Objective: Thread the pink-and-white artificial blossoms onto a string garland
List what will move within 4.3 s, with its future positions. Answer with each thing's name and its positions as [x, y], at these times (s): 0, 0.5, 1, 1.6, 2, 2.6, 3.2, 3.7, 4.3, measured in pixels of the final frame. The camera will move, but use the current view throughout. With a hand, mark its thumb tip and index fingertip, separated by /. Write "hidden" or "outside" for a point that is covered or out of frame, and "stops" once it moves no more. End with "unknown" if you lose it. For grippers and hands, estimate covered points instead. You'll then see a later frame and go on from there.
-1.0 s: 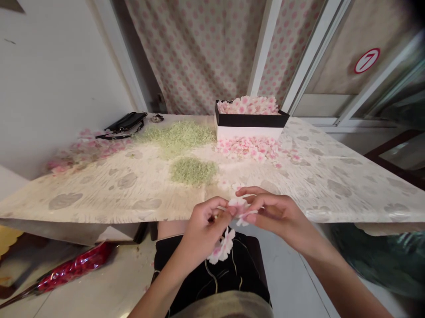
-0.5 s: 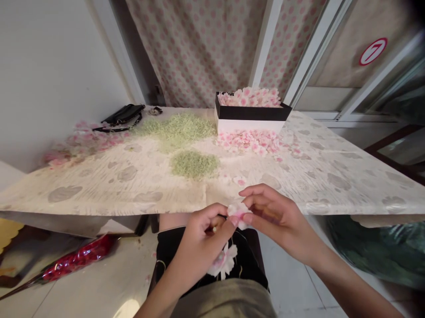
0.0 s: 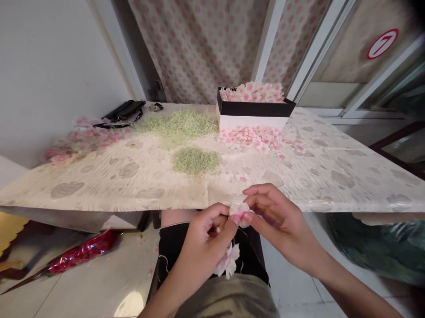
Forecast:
pink-and-white artificial blossom garland: [234, 233] [205, 243] [204, 244] [207, 247] [214, 256] [229, 272] [254, 304] [262, 306] [263, 305]
left hand: [242, 214]/[237, 232] [211, 223]/[208, 236] [209, 223]/[205, 239] [211, 227]/[207, 244] [217, 236]/[217, 252] [227, 256]/[231, 262] [240, 285]/[242, 294] [245, 291]/[249, 303] [252, 291]/[256, 298]
right hand: [245, 214]/[244, 198] [229, 174]/[226, 176] [214, 172]/[216, 176] [229, 188]/[233, 187] [227, 244]/[228, 251] [234, 246]/[230, 243] [258, 281]/[259, 307] [268, 291]/[270, 316] [254, 291]/[270, 297]

